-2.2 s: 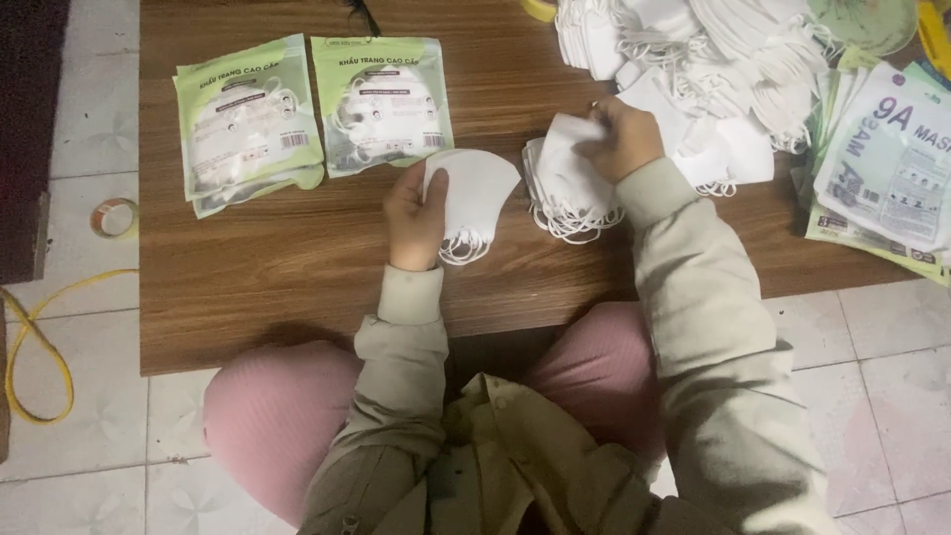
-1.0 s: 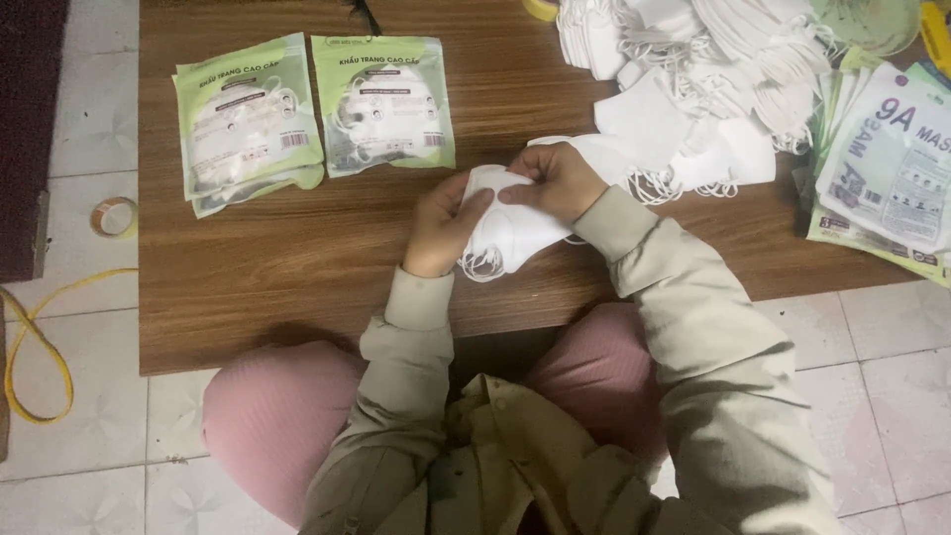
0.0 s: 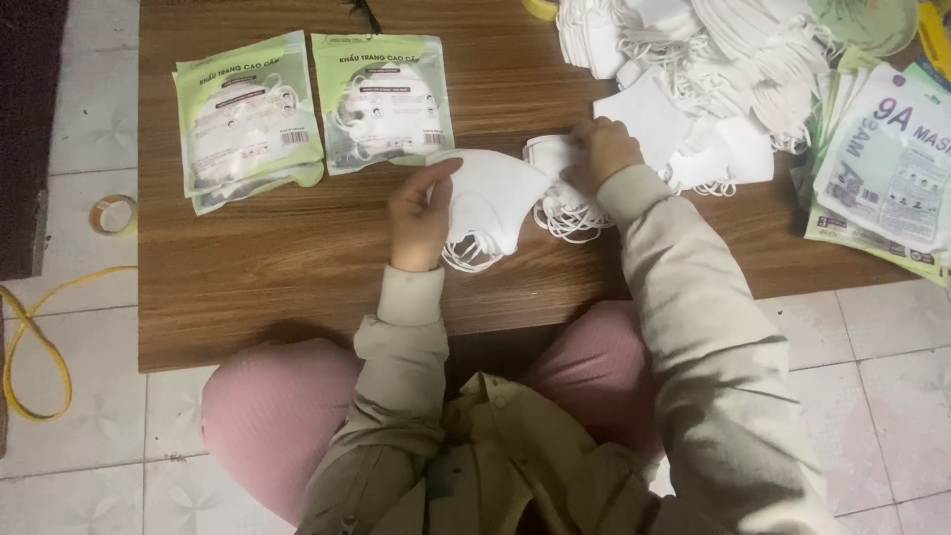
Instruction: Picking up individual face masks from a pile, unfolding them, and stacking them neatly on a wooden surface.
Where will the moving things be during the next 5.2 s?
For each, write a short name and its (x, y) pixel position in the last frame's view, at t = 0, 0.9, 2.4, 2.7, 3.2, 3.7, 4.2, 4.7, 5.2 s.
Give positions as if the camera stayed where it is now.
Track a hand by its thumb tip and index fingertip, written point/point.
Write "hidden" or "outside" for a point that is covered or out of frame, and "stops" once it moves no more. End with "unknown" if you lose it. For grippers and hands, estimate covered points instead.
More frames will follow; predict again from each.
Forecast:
stack of white face masks: (487, 201) (463, 196) (476, 193) (475, 195) (486, 210) (491, 205) (485, 198) (469, 197) (469, 210)
white face mask: (562, 172) (519, 195) hidden hidden hidden hidden hidden hidden hidden
white face mask: hidden hidden (572, 156) (537, 186) (516, 205) (501, 201) hidden hidden hidden
white face mask: hidden hidden hidden hidden hidden hidden (563, 176) (570, 176) (520, 205)
left hand: (449, 180)/(458, 162) (459, 171)/(463, 171) (444, 168)/(444, 172) (455, 171)/(460, 174) (481, 183)/(480, 185) (467, 183)/(471, 185) (452, 176)/(457, 180) (442, 175)/(447, 177) (463, 177)/(469, 179)
right hand: (570, 175)/(573, 144) (526, 177)/(526, 168) (588, 133)/(591, 113) (543, 155)/(541, 147) (517, 180)/(519, 174) (527, 165)/(524, 156) (564, 174)/(570, 140) (570, 154)/(573, 146) (518, 177)/(520, 166)

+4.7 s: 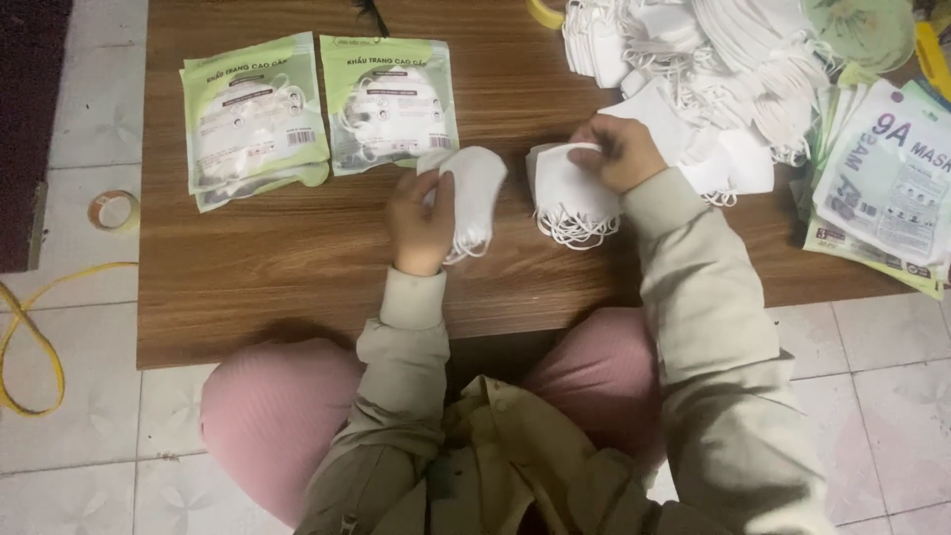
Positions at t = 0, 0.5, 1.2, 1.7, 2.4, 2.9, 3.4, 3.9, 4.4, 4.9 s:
stack of white face masks: (471, 196) (470, 208) (487, 215) (485, 200) (477, 197) (484, 215) (492, 202) (500, 215) (497, 208) (488, 196)
white face mask: (571, 178) (521, 206) (510, 210) hidden hidden hidden hidden hidden hidden hidden
white face mask: hidden hidden hidden (561, 179) (554, 192) (516, 208) hidden hidden hidden hidden
left hand: (444, 173)/(449, 175) (466, 176)/(471, 178) (482, 187)/(481, 189) (454, 176)/(456, 178) (455, 178)/(454, 178) (486, 187)/(483, 188) (468, 179)/(468, 182) (476, 193)/(474, 194) (467, 183)/(470, 182) (453, 174)/(456, 162)
right hand: (572, 156)/(575, 148) (520, 177)/(523, 166) (517, 172)/(518, 162) (564, 183)/(570, 148) (562, 159)/(561, 154) (520, 174)/(525, 169) (571, 161)/(564, 145) (580, 181)/(578, 144) (592, 146)/(581, 140) (600, 129)/(602, 122)

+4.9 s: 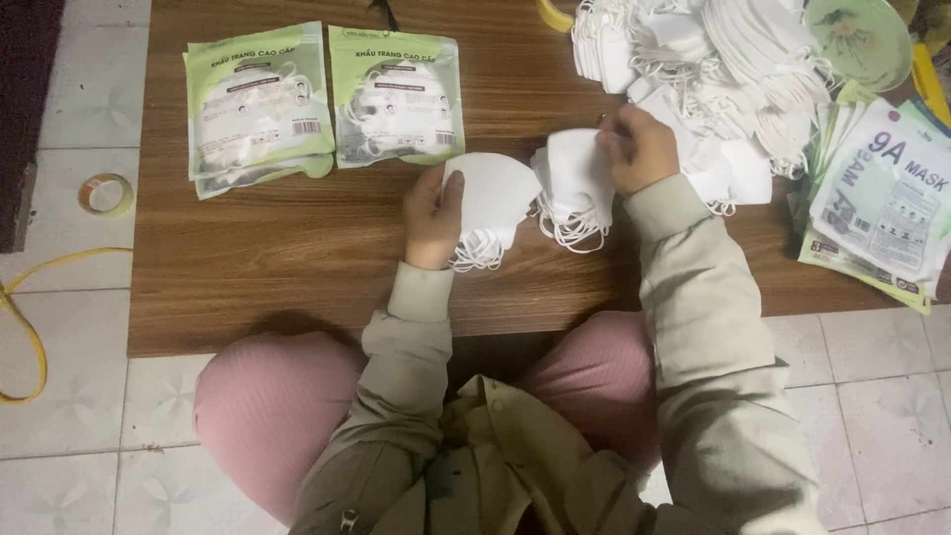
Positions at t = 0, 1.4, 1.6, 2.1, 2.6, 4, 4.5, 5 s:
stack of white face masks: (492, 198) (494, 190) (465, 165) (471, 158) (464, 159) (485, 182) (485, 186) (472, 193)
white face mask: (576, 168) (498, 187) hidden hidden hidden hidden hidden hidden
white face mask: hidden hidden (563, 183) (563, 183) (579, 155) hidden hidden hidden
white face mask: hidden hidden hidden hidden hidden (565, 179) (573, 155) (527, 197)
left hand: (458, 174)/(461, 162) (452, 169)/(451, 152) (417, 162)/(419, 149) (432, 160)/(427, 135) (435, 159)/(430, 143) (444, 164)/(446, 163) (446, 166)/(454, 165) (459, 170)/(468, 170)
right hand: (604, 137)/(606, 131) (562, 151)/(558, 139) (571, 178)/(574, 152) (569, 186)/(575, 152) (599, 129)/(602, 117) (578, 181)/(579, 154) (609, 125)/(611, 116) (540, 165)/(541, 160)

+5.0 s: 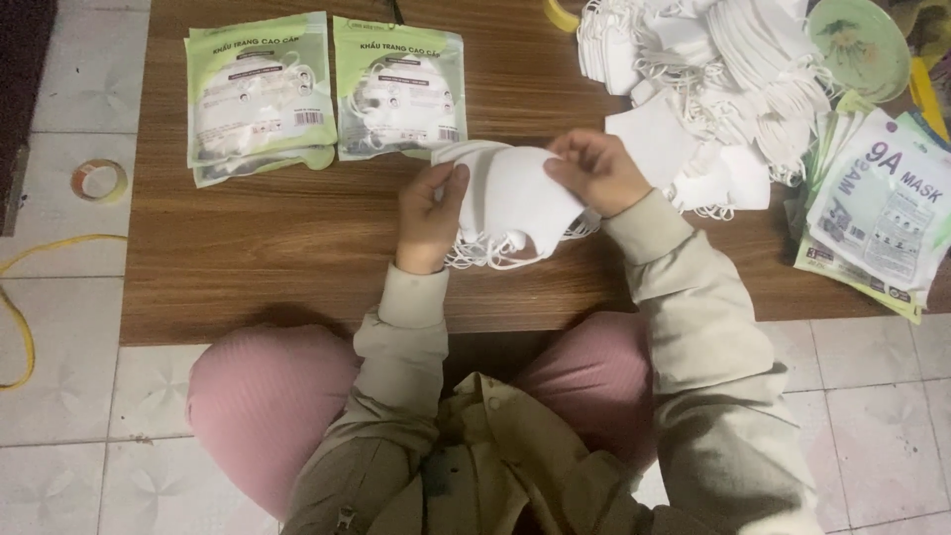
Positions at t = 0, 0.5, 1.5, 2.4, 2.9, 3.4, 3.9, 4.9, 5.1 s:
stack of white face masks: (475, 190) (492, 202) (488, 180) (485, 198) (493, 204) (494, 189) (494, 204) (499, 198) (501, 198)
white face mask: hidden hidden (570, 179) (524, 201) (519, 211) hidden hidden hidden hidden
white face mask: hidden hidden hidden hidden hidden (567, 183) (566, 179) (526, 199) (523, 203)
left hand: (464, 167)/(473, 167) (491, 181)/(489, 179) (449, 161)/(452, 159) (479, 175)/(481, 175) (493, 181)/(490, 179) (451, 162)/(453, 164) (467, 176)/(467, 178) (483, 172)/(493, 167) (487, 172)/(492, 164)
right hand: (545, 165)/(546, 159) (530, 174)/(531, 172) (584, 156)/(584, 145) (539, 169)/(540, 165) (527, 177)/(527, 173) (571, 178)/(577, 150) (586, 154)/(586, 145) (541, 170)/(540, 166) (534, 173)/(534, 171)

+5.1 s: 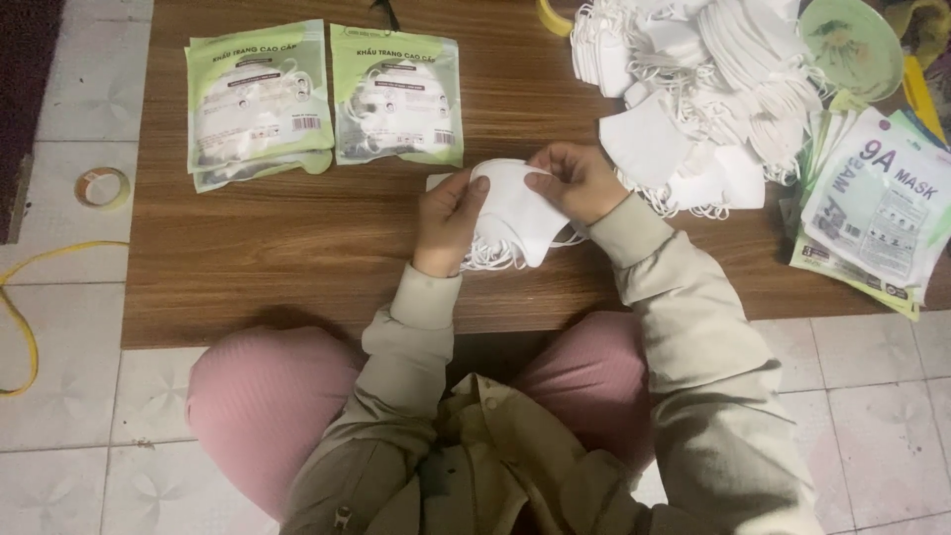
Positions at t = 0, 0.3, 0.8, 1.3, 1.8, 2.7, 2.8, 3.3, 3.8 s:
stack of white face masks: (498, 204) (471, 174) (476, 177) (476, 177) (473, 181) (497, 204) (499, 205) (478, 183) (485, 194)
white face mask: hidden (560, 192) (560, 192) (573, 130) (530, 211) (509, 204) (509, 206) hidden hidden
left hand: (484, 178)/(489, 171) (414, 156)/(415, 147) (414, 158)/(416, 153) (429, 165)/(428, 147) (447, 166)/(453, 148) (467, 172)/(488, 175) (481, 180)/(487, 173) (434, 163)/(430, 139) (448, 172)/(459, 151)
right hand: (530, 179)/(530, 177) (571, 169)/(573, 149) (578, 177)/(575, 154) (615, 114)/(617, 100) (537, 168)/(543, 167) (523, 171)/(523, 169) (526, 170)/(524, 170) (558, 188)/(568, 157) (573, 176)/(573, 163)

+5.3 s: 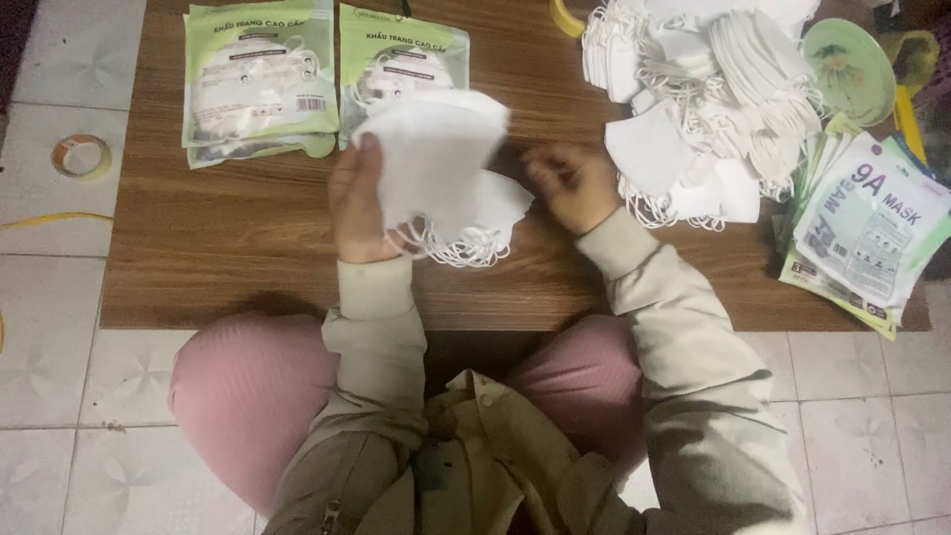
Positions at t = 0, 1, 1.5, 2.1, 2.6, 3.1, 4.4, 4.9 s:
stack of white face masks: (434, 152) (478, 182) (478, 183) (474, 195) (493, 207) (488, 191) (480, 206) (501, 209)
small pile of white face masks: (483, 213) (566, 191) (560, 181) stops
white face mask: hidden hidden (580, 164) (518, 204) (511, 210) hidden hidden hidden
white face mask: hidden hidden hidden hidden hidden (563, 181) (518, 211) hidden
left hand: (373, 132)/(391, 132) (429, 153)/(435, 151) (435, 153)/(439, 152) (461, 162)/(475, 165) (490, 176)/(489, 177) (461, 165)/(464, 158) (475, 173)/(480, 169) (487, 170)/(482, 160)
right hand: (530, 165)/(529, 160) (584, 161)/(575, 155) (602, 135)/(611, 122) (530, 173)/(534, 168) (518, 178)/(521, 174) (559, 180)/(576, 155) (527, 177)/(529, 171) (461, 302)/(460, 276)

